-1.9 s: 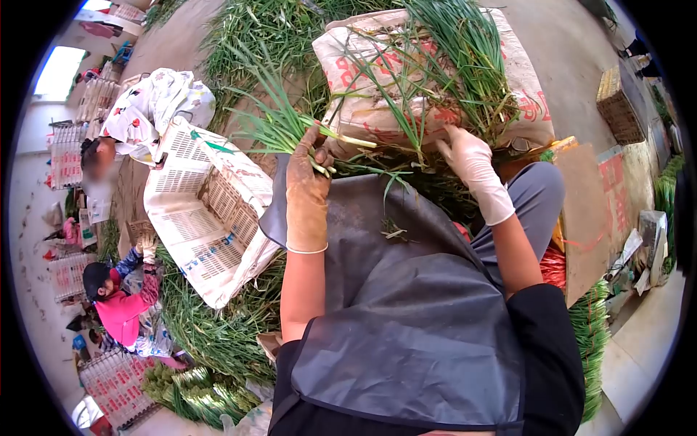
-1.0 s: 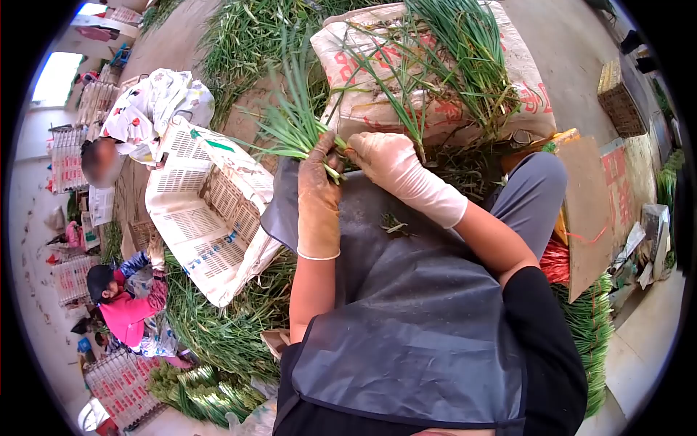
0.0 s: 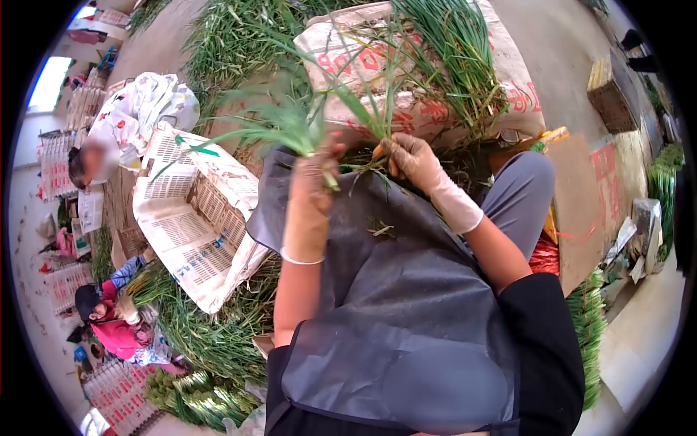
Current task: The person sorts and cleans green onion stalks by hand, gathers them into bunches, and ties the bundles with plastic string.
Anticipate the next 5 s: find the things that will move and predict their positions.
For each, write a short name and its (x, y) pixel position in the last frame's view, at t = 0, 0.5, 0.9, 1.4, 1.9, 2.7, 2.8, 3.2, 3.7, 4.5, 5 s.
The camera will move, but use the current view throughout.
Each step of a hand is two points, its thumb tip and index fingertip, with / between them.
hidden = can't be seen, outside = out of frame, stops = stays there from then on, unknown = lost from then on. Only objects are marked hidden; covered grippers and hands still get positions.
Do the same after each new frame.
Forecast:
bunch of cleaned green onions: (292, 131) (253, 141) (315, 137) (310, 122) (294, 123) (256, 136) (284, 131) (225, 138) (326, 125) (301, 121) (302, 137)
left hand: (326, 137)/(330, 138) (291, 132)/(289, 136) (343, 149)/(345, 146) (342, 127)/(343, 130) (335, 128)/(331, 126) (292, 137)/(293, 133) (311, 141)/(312, 137) (262, 134)/(266, 123) (363, 145)/(362, 141) (332, 127)/(334, 126) (338, 161)/(338, 153)
right hand: (384, 145)/(379, 156) (401, 155)/(410, 132) (369, 161)/(372, 161) (416, 113)/(419, 111) (393, 142)/(386, 142) (370, 153)/(371, 121) (337, 164)/(337, 141) (371, 119)/(387, 124) (372, 131)/(374, 135) (389, 169)/(393, 165) (357, 146)/(368, 135)

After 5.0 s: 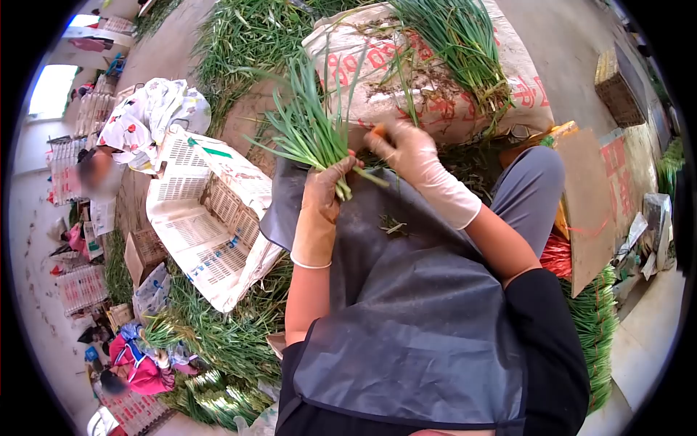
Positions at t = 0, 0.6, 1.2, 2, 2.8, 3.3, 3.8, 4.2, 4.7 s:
bunch of cleaned green onions: (314, 136) (214, 164) (297, 139) (322, 124) (290, 140) (332, 132) (317, 133) (318, 138) (271, 144)
pile of untrimmed green onions: (463, 46) (465, 46) (445, 36) (434, 56) stops
left hand: (349, 159)/(349, 151) (216, 219)/(219, 210) (324, 146)/(332, 141) (364, 127)/(367, 121) (320, 150)/(324, 143) (371, 155)/(370, 143) (344, 152)/(350, 145) (346, 150)/(348, 143) (299, 148)/(304, 136)
right hand: (367, 144)/(378, 133) (432, 97)/(425, 96) (447, 86)/(455, 76) (421, 95)/(419, 90) (426, 79)/(423, 84) (375, 144)/(370, 144) (390, 147)/(393, 132) (367, 169)/(361, 164) (398, 151)/(395, 137)

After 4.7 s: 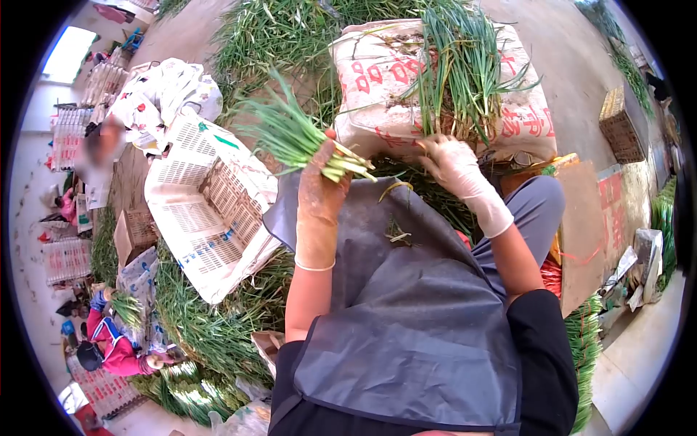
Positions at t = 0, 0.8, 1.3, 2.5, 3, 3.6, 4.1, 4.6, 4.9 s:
bunch of cleaned green onions: (296, 136) (286, 146) (270, 149) (337, 138) (283, 149) (319, 153) (260, 157) (285, 145) (336, 100)
left hand: (325, 144)/(329, 134) (317, 146)/(322, 140) (296, 146)/(296, 141) (376, 146)/(374, 142) (306, 143)/(312, 138) (345, 158)/(347, 152) (287, 146)/(287, 142) (313, 153)/(310, 143) (376, 118)/(378, 116)
right hand: (417, 161)/(415, 148) (420, 165)/(418, 150) (424, 187)/(428, 188) (406, 171)/(408, 161) (435, 175)/(433, 171) (369, 170)/(372, 157) (431, 182)/(429, 177) (370, 164)/(375, 162) (453, 107)/(463, 108)

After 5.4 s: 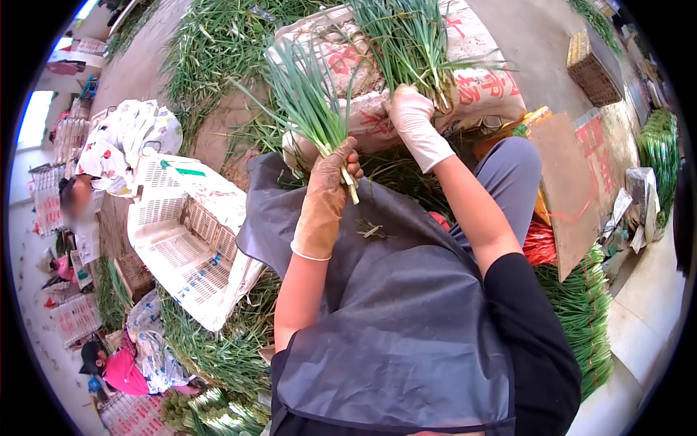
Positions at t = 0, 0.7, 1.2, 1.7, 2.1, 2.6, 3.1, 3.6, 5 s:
bunch of cleaned green onions: (316, 114) (286, 125) (266, 128) (215, 146) (275, 141) (277, 137) (302, 137) (192, 167) (291, 149)
left hand: (348, 140)/(353, 142) (312, 131)/(317, 134) (300, 136)/(304, 135) (255, 134)/(257, 132) (308, 149)/(309, 143) (308, 143)/(316, 136) (336, 153)/(338, 148) (204, 154)/(209, 149) (320, 144)/(322, 141)
right hand: (391, 97)/(402, 96) (374, 159)/(378, 153) (324, 156)/(328, 150) (396, 178)/(398, 167) (330, 173)/(336, 169) (409, 71)/(412, 73) (355, 170)/(355, 152) (404, 155)/(403, 142) (425, 68)/(427, 70)

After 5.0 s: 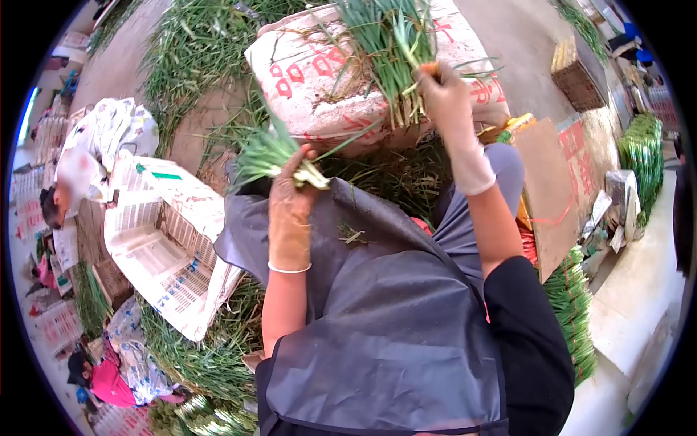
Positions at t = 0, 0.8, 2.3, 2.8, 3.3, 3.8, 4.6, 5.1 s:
bunch of cleaned green onions: (272, 156) (226, 162) (222, 34) (188, 117) outside (623, 95) (645, 215) hidden
left hand: (302, 151)/(304, 147) (251, 155)/(253, 149) (284, 42)/(276, 36) (234, 98)/(226, 85) (181, 150)/(182, 156) (284, 126)/(274, 97) (647, 214)/(646, 200) unknown
right hand: (416, 76)/(418, 77) (377, 163)/(370, 165) (287, 85)/(289, 55) (274, 102)/(261, 64) unknown

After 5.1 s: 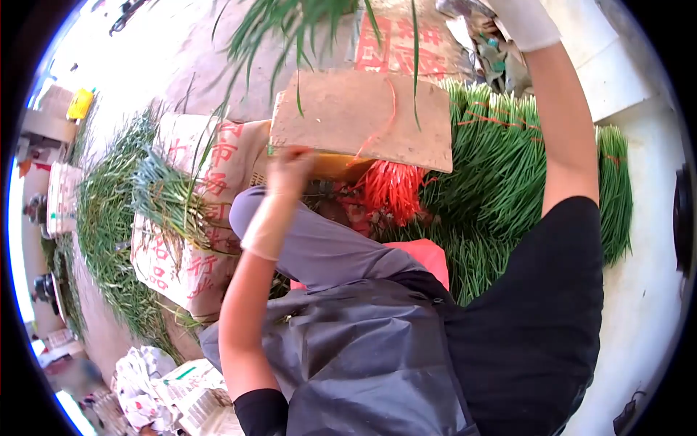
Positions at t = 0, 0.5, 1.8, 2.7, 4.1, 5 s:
green onion stalk with yellow leaf: hidden hidden hidden (179, 315) (186, 314) (174, 296)

